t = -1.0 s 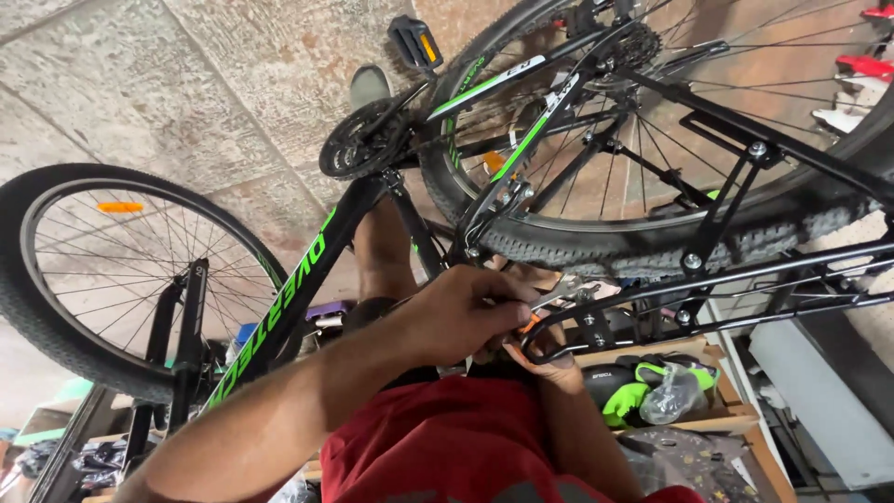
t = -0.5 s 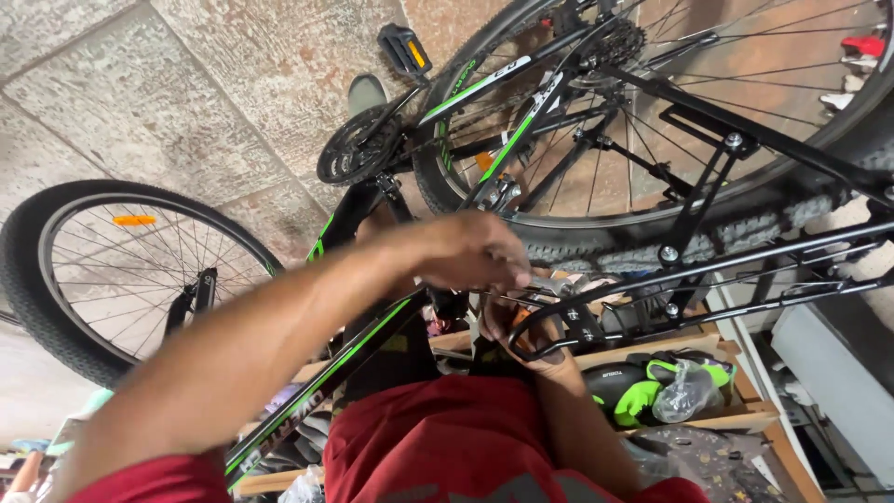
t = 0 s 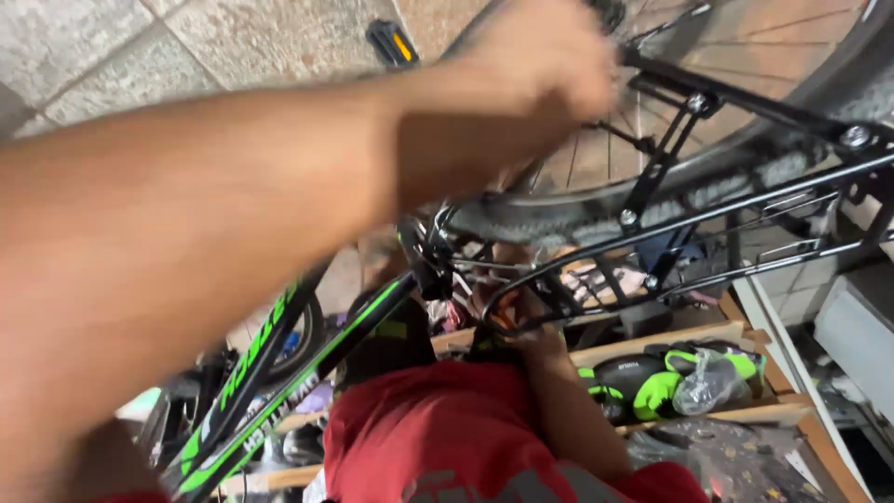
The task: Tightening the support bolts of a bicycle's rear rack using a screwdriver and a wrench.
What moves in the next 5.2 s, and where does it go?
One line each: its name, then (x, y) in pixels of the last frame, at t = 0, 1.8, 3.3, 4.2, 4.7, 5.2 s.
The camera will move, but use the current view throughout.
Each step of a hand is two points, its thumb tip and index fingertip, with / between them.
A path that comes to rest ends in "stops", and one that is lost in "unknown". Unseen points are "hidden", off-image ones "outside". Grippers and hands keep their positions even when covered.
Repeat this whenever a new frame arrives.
silver wrench: hidden (517, 214) (511, 216) (530, 280) (565, 260) (506, 233)
orange-handled screwdriver: (506, 307) hidden (532, 323) (522, 327) (524, 320) (529, 317)
left hand: (577, 133)/(551, 138) (502, 223)/(489, 243) (503, 227)/(473, 245) (507, 285)/(485, 312) (566, 242)/(556, 217) (449, 187)/(421, 197)
right hand: (535, 308)/(511, 310) (541, 317)/(503, 297) (550, 309)/(511, 280) (557, 288)/(518, 274) (561, 276)/(513, 268) (558, 265)/(508, 268)

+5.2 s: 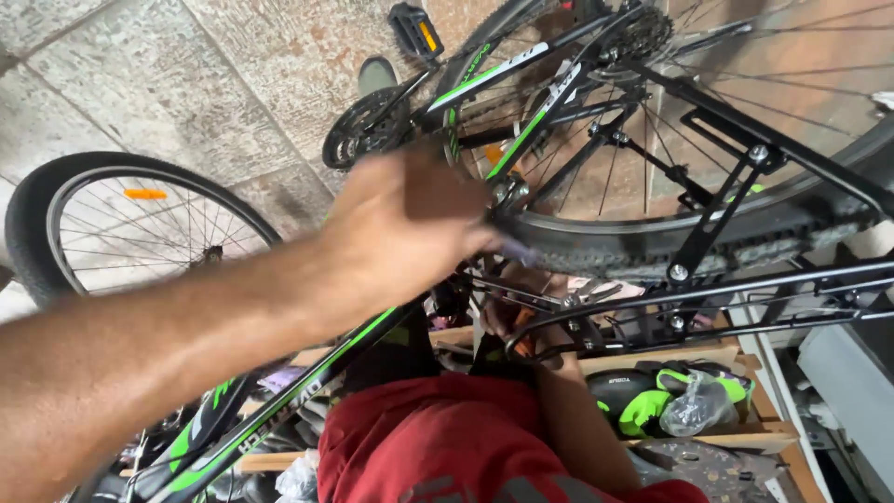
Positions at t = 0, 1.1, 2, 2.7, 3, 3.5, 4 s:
silver wrench: (511, 249) (536, 286) (503, 279) (546, 271) (539, 281) (526, 300) (531, 295)
left hand: (453, 189)/(420, 197) (518, 272)/(489, 277) (486, 277)/(465, 272) (545, 231)/(542, 226) (585, 212)/(588, 195) (505, 298)/(490, 316) (526, 288)/(498, 311)
right hand: (560, 279)/(507, 278) (550, 330)/(481, 312) (540, 284)/(487, 299) (541, 270)/(479, 290) (540, 259)/(473, 284) (536, 316)/(491, 300) (547, 318)/(491, 294)

